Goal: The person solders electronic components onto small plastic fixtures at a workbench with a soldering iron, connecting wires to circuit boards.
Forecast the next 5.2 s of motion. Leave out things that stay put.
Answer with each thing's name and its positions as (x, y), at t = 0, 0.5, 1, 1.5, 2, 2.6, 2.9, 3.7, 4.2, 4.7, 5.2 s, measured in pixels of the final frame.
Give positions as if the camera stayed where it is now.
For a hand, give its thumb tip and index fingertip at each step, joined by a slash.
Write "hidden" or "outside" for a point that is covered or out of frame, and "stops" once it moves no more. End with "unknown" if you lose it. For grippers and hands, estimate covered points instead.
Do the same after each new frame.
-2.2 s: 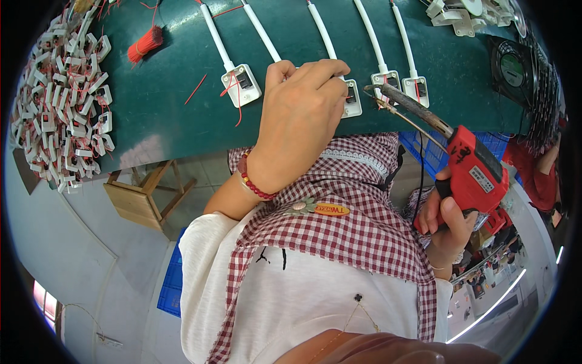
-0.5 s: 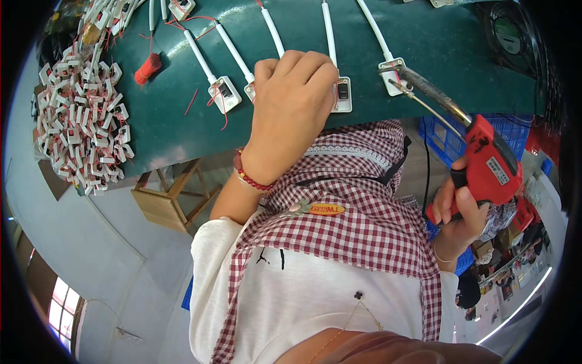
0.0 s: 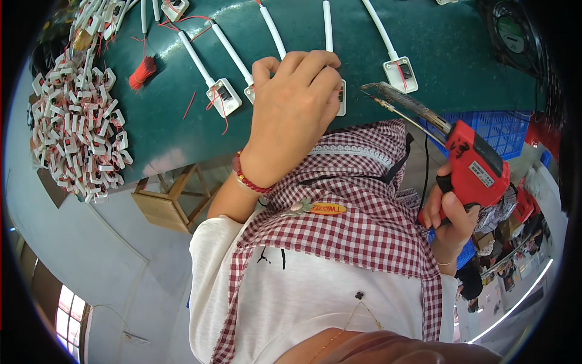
red soldering gun: (475, 167) (473, 165) (470, 168) (475, 167) (480, 165) (515, 172) (513, 172) (512, 165) (510, 174) (503, 175) (493, 172)
white switch fixture with tube: (337, 96) (351, 99) (352, 99) (352, 100) (350, 99) (311, 78) stops
white switch fixture with tube: (401, 76) (401, 76) (401, 76) (401, 76) (401, 76) (401, 76) (401, 77) (388, 78) (382, 85) stops
left hand: (329, 87)/(331, 86) (341, 95)/(343, 93) (343, 94)/(345, 94) (342, 96)/(345, 94) (342, 96)/(344, 92) (364, 90)/(380, 64) (392, 75)/(400, 67) (369, 85)/(377, 81) (380, 76)/(381, 71) (374, 79)/(374, 76) (379, 84)/(376, 81)
right hand: (453, 193)/(443, 166) (451, 191)/(442, 169) (448, 195)/(441, 176) (454, 194)/(444, 170) (459, 191)/(449, 166) (498, 187)/(492, 159) (497, 185)/(489, 156) (496, 178)/(488, 150) (493, 189)/(485, 160) (481, 196)/(476, 166) (470, 193)/(463, 173)

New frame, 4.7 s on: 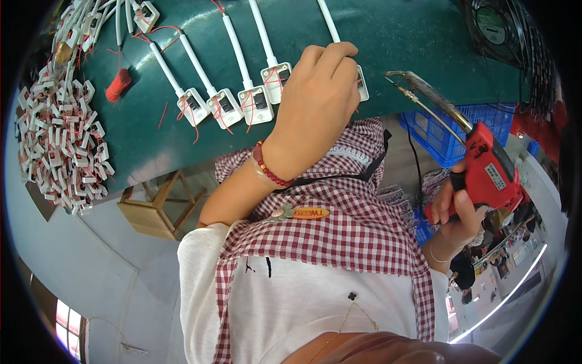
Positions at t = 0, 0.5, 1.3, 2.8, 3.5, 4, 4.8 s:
red soldering gun: (487, 168) (477, 166) (479, 170) (493, 163) (520, 143) (510, 58) (523, 60)
white switch fixture with tube: (355, 85) (359, 86) (360, 86) (366, 84) (375, 82) stops
banded bundle of red wires: (118, 85) (118, 85) (118, 85) (118, 85) (124, 82) (241, 113) (319, 68)
left hand: (347, 78)/(347, 75) (352, 83)/(349, 80) (354, 83)/(351, 79) (345, 84)/(349, 73) (129, 88)/(116, 81) (244, 129)/(249, 93) (295, 65)/(335, 34)
right hand: (465, 191)/(459, 161) (453, 190)/(445, 168) (453, 194)/(446, 166) (470, 181)/(462, 151) (509, 154)/(498, 125) (516, 58)/(509, 47) (381, 92)/(380, 71)

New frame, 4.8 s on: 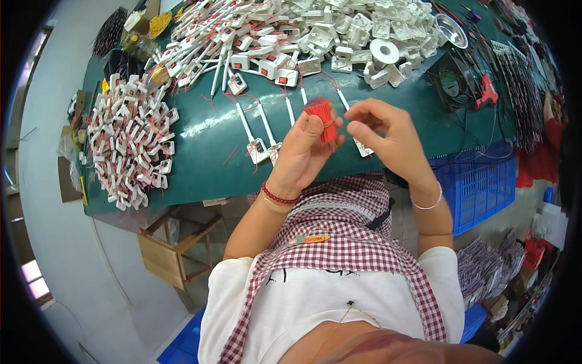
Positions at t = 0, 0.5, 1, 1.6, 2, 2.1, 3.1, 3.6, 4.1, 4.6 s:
banded bundle of red wires: (322, 120) (312, 114) (321, 118) (254, 119) (223, 135) (218, 138) (202, 143) (207, 135) (218, 145) (220, 154)
loose bunch of red wires: hidden hidden hidden hidden hidden hidden (226, 138) (234, 152) (220, 154) (220, 154)
left hand: (308, 113)/(331, 105) (304, 112)/(319, 97) (333, 127)/(326, 112) (265, 121)/(265, 113) (232, 133)/(238, 127) (227, 135)/(232, 128) (209, 144)/(216, 143) (207, 140)/(220, 131) (220, 151)/(229, 131) (217, 159)/(231, 141)
right hand: (353, 128)/(354, 120) (330, 145)/(338, 129) (329, 123)/(334, 115) (261, 115)/(264, 116) (228, 127)/(236, 126) (225, 129)/(233, 128) (234, 135)/(236, 133) (242, 147)/(239, 142) (222, 154)/(209, 140) (222, 157)/(217, 147)

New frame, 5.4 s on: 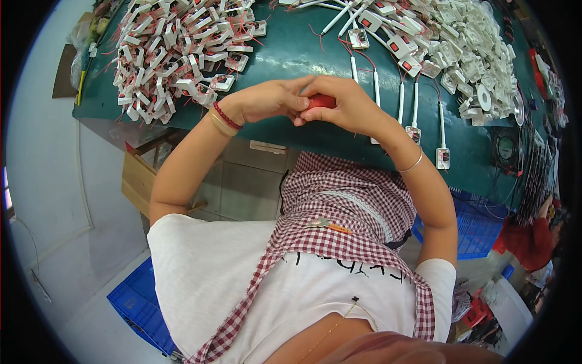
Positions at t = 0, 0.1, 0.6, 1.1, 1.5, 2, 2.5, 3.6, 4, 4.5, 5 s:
red soldering gun: (520, 166) (520, 166) (520, 166) hidden hidden hidden hidden (528, 188) (535, 222) (538, 213) (531, 202)
banded bundle of red wires: (315, 104) (315, 106) (319, 105) (320, 98) (317, 69) (306, 62) stops
left hand: (314, 99)/(326, 94) (313, 104)/(327, 99) (317, 100)/(331, 104) (315, 94)/(330, 99) (312, 73)/(321, 67) (321, 114)/(324, 83) (324, 106)/(326, 96) (312, 97)/(311, 92) (325, 89)/(320, 88) (322, 98)/(319, 94) (319, 95)/(318, 91)
right hand: (308, 116)/(308, 97) (313, 115)/(314, 101) (321, 113)/(319, 100) (320, 107)/(321, 97) (331, 77)/(330, 58) (335, 111)/(330, 97) (495, 154)/(498, 141) (524, 192)/(521, 189) (526, 225)/(531, 212) (524, 221)/(530, 203) (514, 215)/(522, 194)

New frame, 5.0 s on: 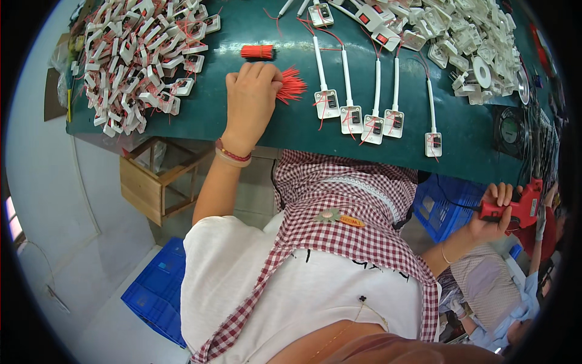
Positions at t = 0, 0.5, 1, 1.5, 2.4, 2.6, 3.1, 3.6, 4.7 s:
red soldering gun: (526, 206) (523, 197) (497, 185) (451, 164) (436, 158) (439, 158) (442, 159) (445, 161) (466, 182)
short red wire: hidden hidden (315, 106) (329, 103) hidden hidden hidden hidden hidden
left hand: (278, 83)/(276, 79) (276, 82)/(275, 80) (317, 108)/(317, 104) (322, 105)/(321, 104) (326, 114)/(328, 107) unknown
right hand: (507, 210)/(518, 186) (500, 207)/(511, 180) (481, 208)/(477, 171) (433, 190)/(422, 164) (421, 179)/(411, 175) (422, 180)/(413, 177) (425, 182)/(412, 172) (429, 184)/(414, 171) (451, 201)/(438, 183)

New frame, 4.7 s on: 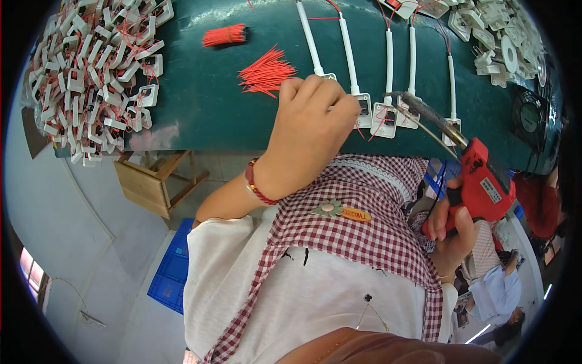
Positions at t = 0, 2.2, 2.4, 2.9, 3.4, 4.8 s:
red soldering gun: (485, 184) (471, 191) (473, 190) (483, 190) (487, 192) (465, 197)
short red wire: (360, 108) (362, 108) (355, 110) (335, 117) (335, 117) hidden
left hand: (344, 114)/(348, 110) (352, 112)/(352, 108) (352, 112)/(354, 106) (260, 52)/(253, 50) (257, 50)/(255, 46) (371, 114)/(370, 114)
right hand: (467, 207)/(453, 177) (452, 212)/(439, 187) (453, 213)/(440, 184) (464, 209)/(452, 181) (469, 210)/(456, 182) (447, 217)/(437, 200)

